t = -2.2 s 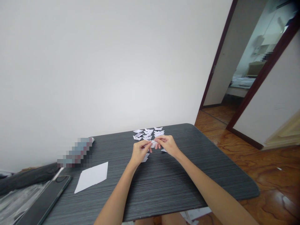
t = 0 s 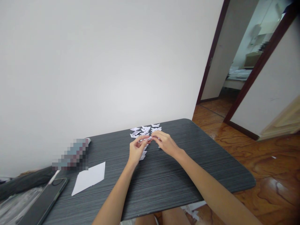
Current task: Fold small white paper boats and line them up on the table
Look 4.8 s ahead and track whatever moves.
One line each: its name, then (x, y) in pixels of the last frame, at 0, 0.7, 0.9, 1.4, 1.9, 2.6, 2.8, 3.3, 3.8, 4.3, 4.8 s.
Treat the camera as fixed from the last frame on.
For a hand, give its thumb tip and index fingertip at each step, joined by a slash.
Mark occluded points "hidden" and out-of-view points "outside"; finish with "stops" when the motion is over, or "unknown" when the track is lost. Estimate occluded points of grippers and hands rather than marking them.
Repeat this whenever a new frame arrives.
left hand: (148, 141)/(150, 138) (148, 141)/(148, 137) (148, 141)/(149, 138) (143, 139)/(143, 139) (145, 140)/(146, 140) (147, 141)/(147, 140) (146, 140)/(146, 138) (146, 140)/(146, 138) (147, 141)/(147, 138) (144, 139)/(146, 138) (144, 140)/(145, 137)
right hand: (154, 138)/(150, 139) (154, 139)/(149, 139) (154, 140)/(149, 140) (157, 132)/(155, 128) (153, 136)/(151, 133) (156, 138)/(155, 136) (156, 136)/(154, 134) (156, 133)/(153, 132) (155, 135)/(155, 134) (156, 135)/(154, 134) (155, 136)/(152, 134)

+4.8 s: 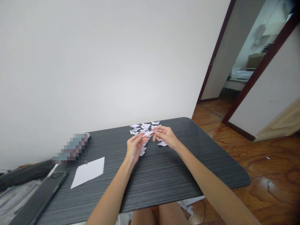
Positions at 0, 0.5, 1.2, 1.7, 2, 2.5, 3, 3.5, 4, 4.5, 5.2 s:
left hand: (144, 136)/(145, 134) (146, 137)/(147, 135) (146, 137)/(147, 135) (145, 137)/(146, 134) (147, 138)/(148, 134) (144, 137)/(144, 135) (148, 139)/(147, 138) (148, 140)/(146, 140) (149, 141)/(147, 145) (152, 141)/(149, 133) (154, 143)/(155, 141)
right hand: (155, 132)/(152, 131) (156, 134)/(155, 133) (156, 132)/(155, 132) (155, 134)/(153, 132) (157, 133)/(154, 130) (152, 136)/(152, 135) (154, 137)/(156, 138) (153, 138)/(155, 139) (153, 138)/(155, 140) (152, 137)/(149, 136) (150, 140)/(147, 138)

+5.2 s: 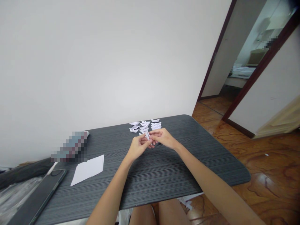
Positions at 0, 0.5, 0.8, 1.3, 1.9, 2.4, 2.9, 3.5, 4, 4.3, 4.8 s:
left hand: (153, 140)/(155, 138) (151, 139)/(148, 128) (150, 139)/(149, 129) (148, 138)/(149, 132) (149, 136)/(148, 138) (152, 138)/(151, 140) (149, 136)/(149, 138) (150, 137)/(150, 138) (150, 137)/(150, 142) (150, 136)/(150, 140) (147, 135)/(148, 141)
right hand: (149, 138)/(146, 136) (151, 135)/(150, 131) (151, 133)/(150, 131) (152, 134)/(151, 134) (151, 138)/(148, 131) (152, 133)/(152, 132) (150, 134)/(149, 135) stops

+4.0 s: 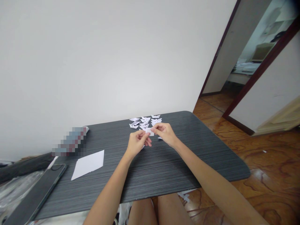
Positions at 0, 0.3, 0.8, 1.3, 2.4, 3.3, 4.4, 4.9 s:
left hand: (150, 133)/(150, 138) (150, 132)/(150, 136) (147, 131)/(148, 137) (145, 130)/(147, 127) (145, 131)/(146, 127) (149, 134)/(148, 131) (151, 134)/(151, 131) (147, 132)/(149, 131)
right hand: (150, 130)/(152, 132) (150, 130)/(152, 133) (150, 129)/(151, 132) (152, 128)/(147, 128) (149, 132)/(149, 133) (150, 134)/(149, 129) stops

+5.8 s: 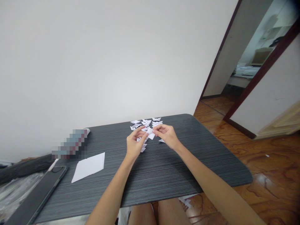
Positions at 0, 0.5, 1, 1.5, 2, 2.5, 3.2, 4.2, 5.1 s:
small folded white paper: (150, 133) (150, 136) (151, 139) (151, 139) (151, 139) (149, 135) (150, 134) stops
left hand: (148, 134)/(146, 128) (149, 135)/(149, 134) (152, 137)/(151, 132) (151, 137)/(150, 128) (152, 139)/(151, 127) (148, 136)/(151, 137) (148, 135)/(147, 133) (151, 137)/(152, 137) (150, 137)/(152, 137)
right hand: (153, 132)/(154, 131) (152, 134)/(152, 128) (152, 137)/(148, 131) (152, 137)/(149, 135) (153, 137)/(153, 137) (153, 132)/(151, 134) (153, 133)/(149, 131) (152, 136)/(150, 131) (153, 134)/(153, 135)

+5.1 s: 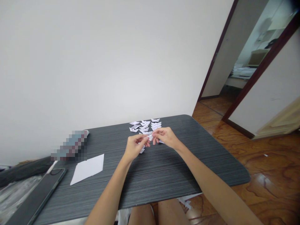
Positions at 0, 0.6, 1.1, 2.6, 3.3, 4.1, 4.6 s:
left hand: (149, 139)/(151, 138) (150, 139)/(151, 138) (147, 137)/(147, 144) (149, 138)/(154, 137) (148, 139)/(149, 133) (147, 137)/(147, 129) (148, 136)/(150, 133)
right hand: (152, 135)/(152, 136) (153, 135)/(153, 137) (152, 135)/(153, 137) (150, 136)/(149, 135) (148, 137)/(147, 135) (151, 135)/(145, 133) (152, 137)/(144, 134)

